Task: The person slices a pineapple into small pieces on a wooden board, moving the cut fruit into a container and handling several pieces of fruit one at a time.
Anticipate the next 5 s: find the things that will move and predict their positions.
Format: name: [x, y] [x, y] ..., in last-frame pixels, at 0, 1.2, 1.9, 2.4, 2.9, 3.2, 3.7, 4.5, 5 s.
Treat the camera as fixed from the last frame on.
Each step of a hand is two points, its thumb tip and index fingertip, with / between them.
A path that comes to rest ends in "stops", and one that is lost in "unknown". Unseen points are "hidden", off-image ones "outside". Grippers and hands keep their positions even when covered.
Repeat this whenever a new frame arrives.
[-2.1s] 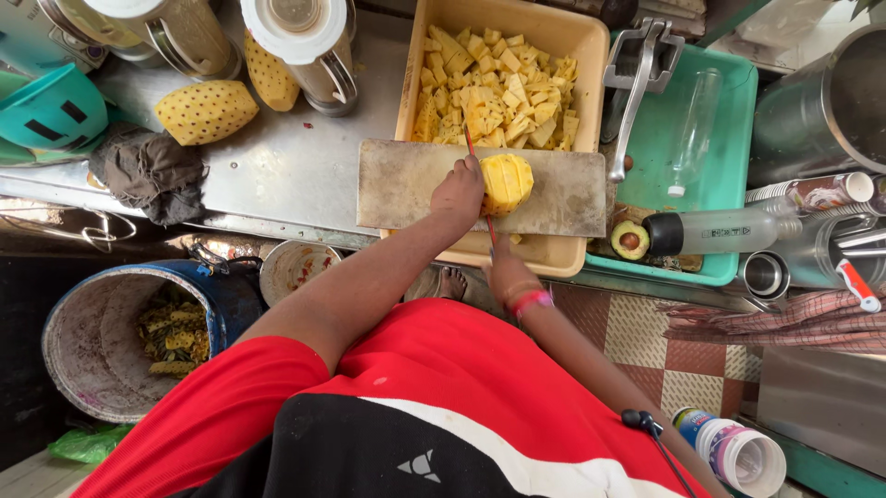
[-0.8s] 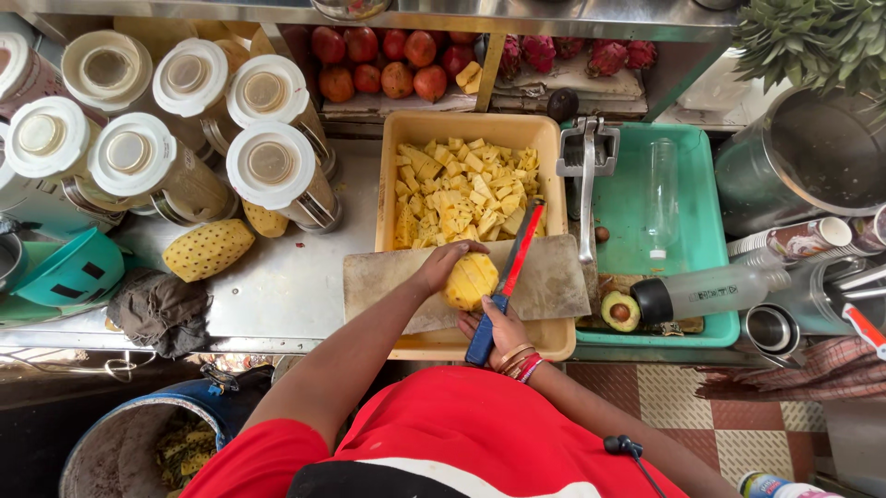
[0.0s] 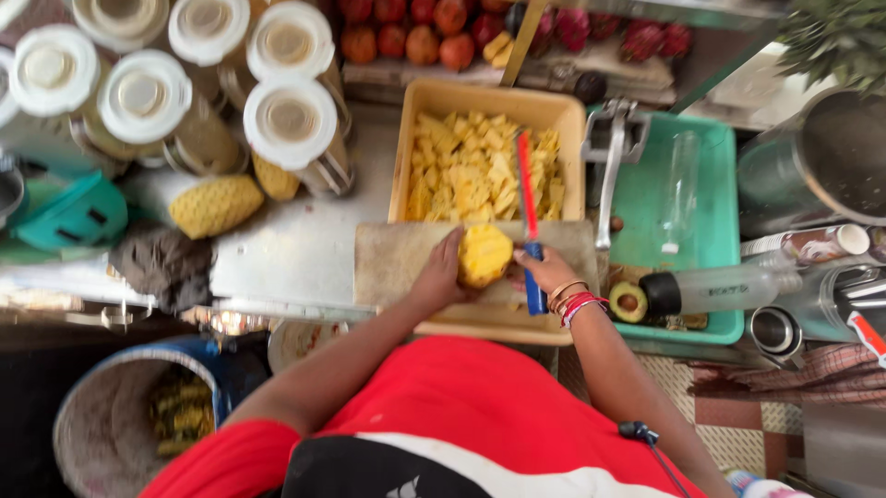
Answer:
red-bladed knife with blue handle: [530, 221] [532, 267] [515, 282] [504, 274] [491, 278] [499, 283] [487, 278] [485, 231] [490, 239]
peeled pineapple piece: [485, 256] [491, 251] [494, 245] [495, 244] [496, 241] [497, 246] [493, 242] [490, 241] [486, 241]
left hand: [478, 291]/[460, 228] [511, 287]/[474, 212] [487, 284]/[470, 225] [486, 290]/[466, 216] [478, 278]/[468, 222] [479, 285]/[467, 223] [475, 281]/[457, 230] [469, 277]/[451, 234] [466, 271]/[451, 235]
right hand: [519, 252]/[516, 253] [525, 314]/[538, 297] [521, 344]/[537, 333] [503, 318]/[517, 303] [489, 323]/[506, 306] [500, 321]/[514, 308] [486, 319]/[502, 305] [493, 283]/[506, 270] [500, 300]/[511, 290]

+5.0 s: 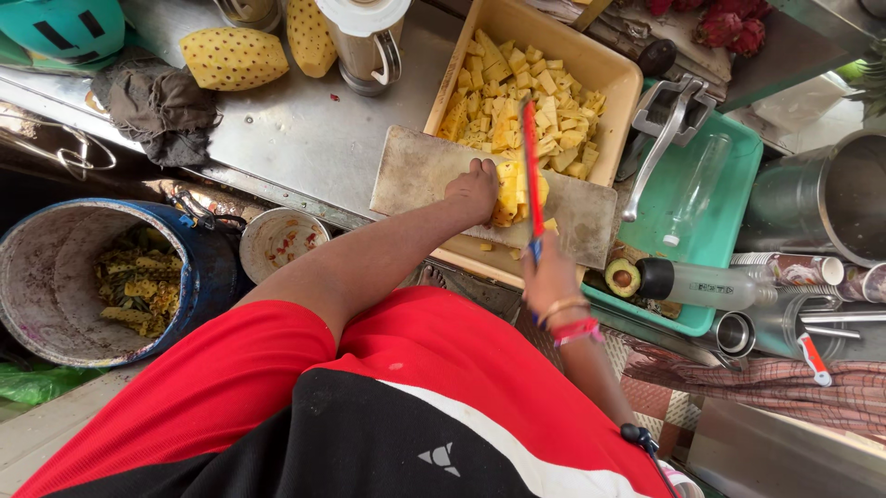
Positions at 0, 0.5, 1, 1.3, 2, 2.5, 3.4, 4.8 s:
red-bladed knife with blue handle: [533, 187] [512, 216] [507, 194] [514, 204] [496, 228] [495, 239] [585, 274] [549, 148]
wooden cutting board: [493, 196] [493, 196] [493, 196] [493, 196] [493, 196] [493, 196] [493, 196] [484, 181]
left hand: [487, 216]/[482, 175] [488, 212]/[482, 173] [489, 219]/[481, 173] [490, 209]/[486, 174] [488, 194]/[483, 173] [480, 198]/[480, 172] [527, 232]/[543, 222] [390, 176]/[359, 125]
right hand: [525, 251]/[538, 244] [506, 276]/[525, 267] [496, 244]/[516, 231] [506, 262]/[524, 252] [484, 250]/[504, 237] [482, 284]/[503, 273] [595, 323]/[603, 322] [577, 188]/[586, 183]

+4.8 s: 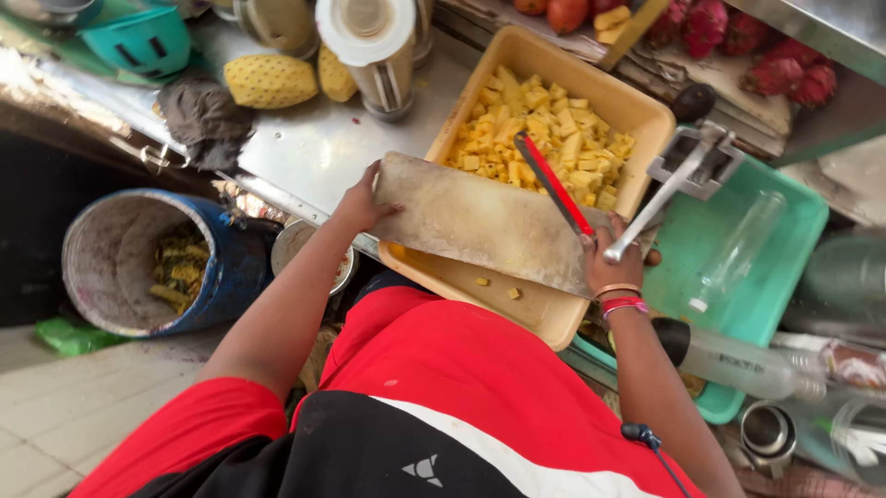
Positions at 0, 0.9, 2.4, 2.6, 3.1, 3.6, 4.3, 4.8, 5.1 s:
red-bladed knife with blue handle: [561, 198] [506, 233] [552, 288] [560, 290] [584, 333] [553, 295] [534, 296] [523, 290] [525, 291]
wooden cutting board: [491, 224] [505, 267] stops
peeled pineapple with dark eyes: [270, 80] [286, 74] [424, 214] [516, 261] [519, 275] [519, 271] stops
left hand: [401, 211]/[378, 162] [302, 116]/[289, 73] [413, 221]/[434, 172] [491, 280]/[530, 219] [483, 291]/[527, 229] [486, 290]/[515, 228] stops
right hand: [586, 241]/[598, 237] [504, 276]/[501, 286] [527, 338]/[533, 321] [540, 333]/[541, 319] [540, 380]/[553, 368] [525, 351]/[542, 343] [511, 338]/[527, 337] [506, 316]/[525, 308] [505, 327]/[524, 319]

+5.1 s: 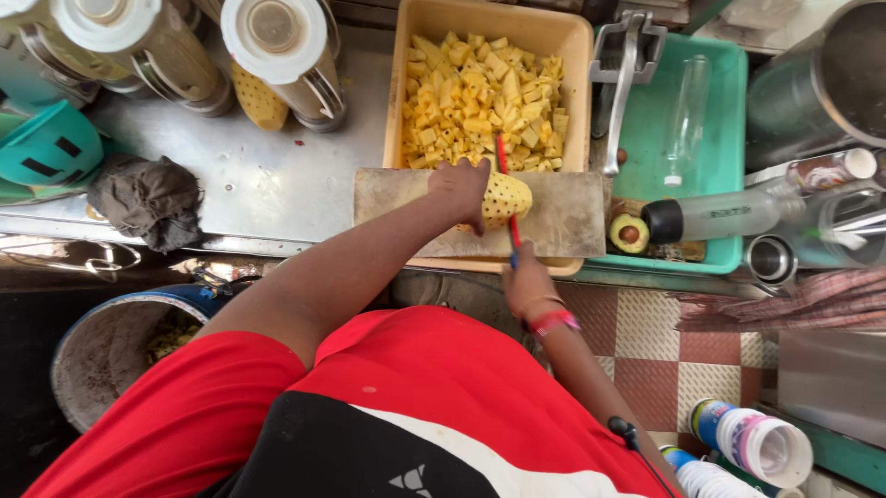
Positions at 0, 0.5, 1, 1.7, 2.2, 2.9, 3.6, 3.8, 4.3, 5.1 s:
red-bladed knife with blue handle: [512, 224] [497, 229] [490, 232] [513, 192] [500, 198] [480, 213] [512, 284] [557, 258] [540, 216] [577, 209]
peeled pineapple with dark eyes: [498, 198] [500, 202] [499, 202] [495, 200] [491, 195] [488, 185] [492, 183] [492, 183] [500, 213] [535, 202]
round peeled pineapple half: hidden hidden hidden hidden hidden hidden [412, 177] [405, 186] [419, 207] [419, 207]
left hand: [478, 240]/[479, 171] [481, 240]/[478, 170] [476, 243]/[470, 171] [467, 242]/[460, 168] [463, 234]/[457, 172] [459, 227]/[451, 170] [415, 227]/[415, 157] [409, 234]/[402, 157] [461, 173]/[484, 202] [549, 226]/[525, 159]
right hand: [507, 265]/[522, 251] [491, 262]/[505, 250] [484, 263]/[497, 249] [507, 259]/[525, 247] [498, 257]/[517, 236] [473, 263]/[492, 248] [507, 343]/[520, 331] [532, 318]/[538, 315] [533, 269]/[539, 260] [562, 270]/[575, 258]

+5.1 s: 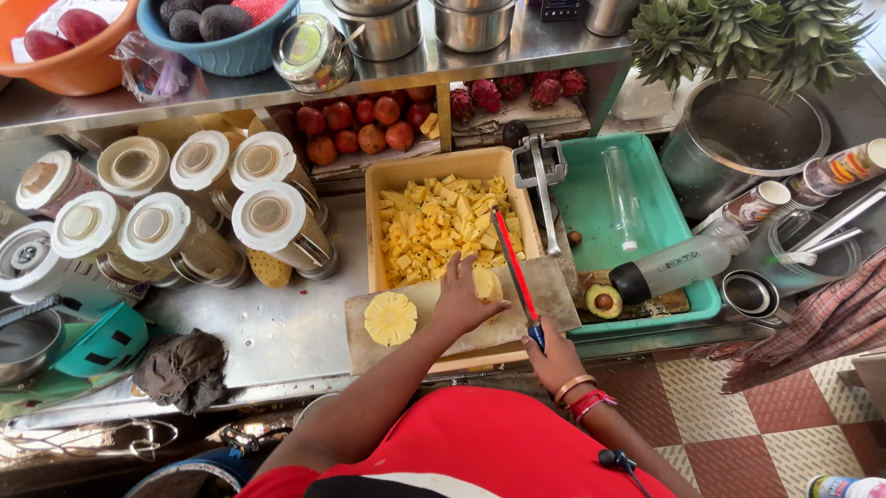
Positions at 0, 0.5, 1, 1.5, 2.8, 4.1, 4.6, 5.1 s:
red-bladed knife with blue handle: [521, 284] [518, 300] [514, 297] [511, 292] [510, 294] [484, 297] [485, 313] [492, 315]
left hand: [505, 303]/[470, 256] [492, 311]/[475, 264] [488, 309]/[473, 262] [484, 309]/[471, 260] [482, 308]/[468, 258] [471, 290]/[457, 265] [476, 302]/[459, 261] [483, 308]/[461, 259]
right hand: [524, 337]/[534, 325] [528, 345]/[536, 341] [531, 338]/[540, 332] [529, 338]/[540, 331] [526, 337]/[536, 327] [495, 341]/[505, 324] [496, 352]/[506, 337] [502, 354]/[512, 340]

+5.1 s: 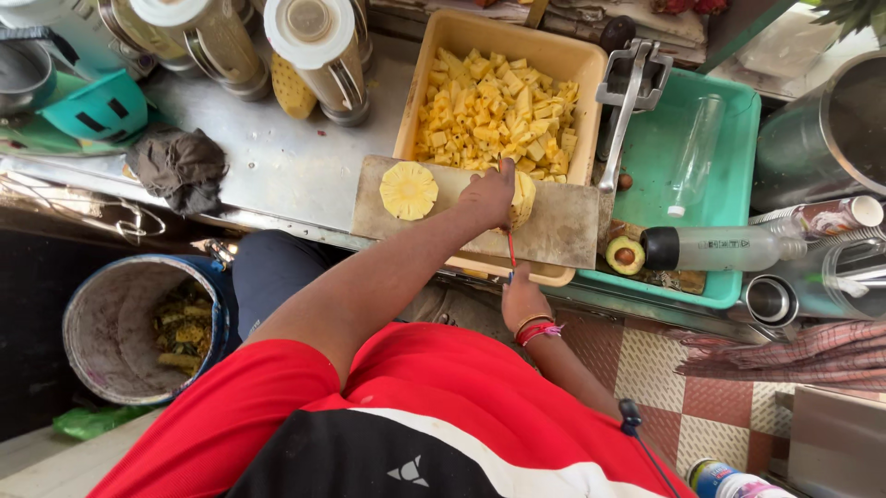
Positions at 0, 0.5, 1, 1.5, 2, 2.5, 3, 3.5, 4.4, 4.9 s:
red-bladed knife with blue handle: [509, 241] [509, 193] [491, 225] [536, 325] [534, 210] [519, 177] [524, 187] [524, 171] [499, 178] [506, 235]
peeled pineapple with dark eyes: [519, 198] [517, 195] [509, 192] [503, 205] [499, 201] [478, 203] [483, 207] [482, 205] [500, 203] [503, 199]
left hand: [505, 230]/[502, 169] [493, 191]/[488, 182] [490, 181]/[486, 180] [481, 201]/[488, 166] [501, 167]/[520, 180] [457, 198]/[462, 177] [457, 184]/[476, 172] [451, 179]/[474, 177] [495, 230]/[480, 174] [493, 220]/[481, 171]
right hand: [504, 283]/[519, 273] [511, 254]/[530, 242] [488, 269]/[503, 257] [529, 348]/[538, 331] [502, 234]/[502, 233] [504, 210]/[501, 208] [507, 224]/[505, 217] [509, 211]/[506, 199] [508, 247]/[522, 227] [508, 278]/[521, 264]

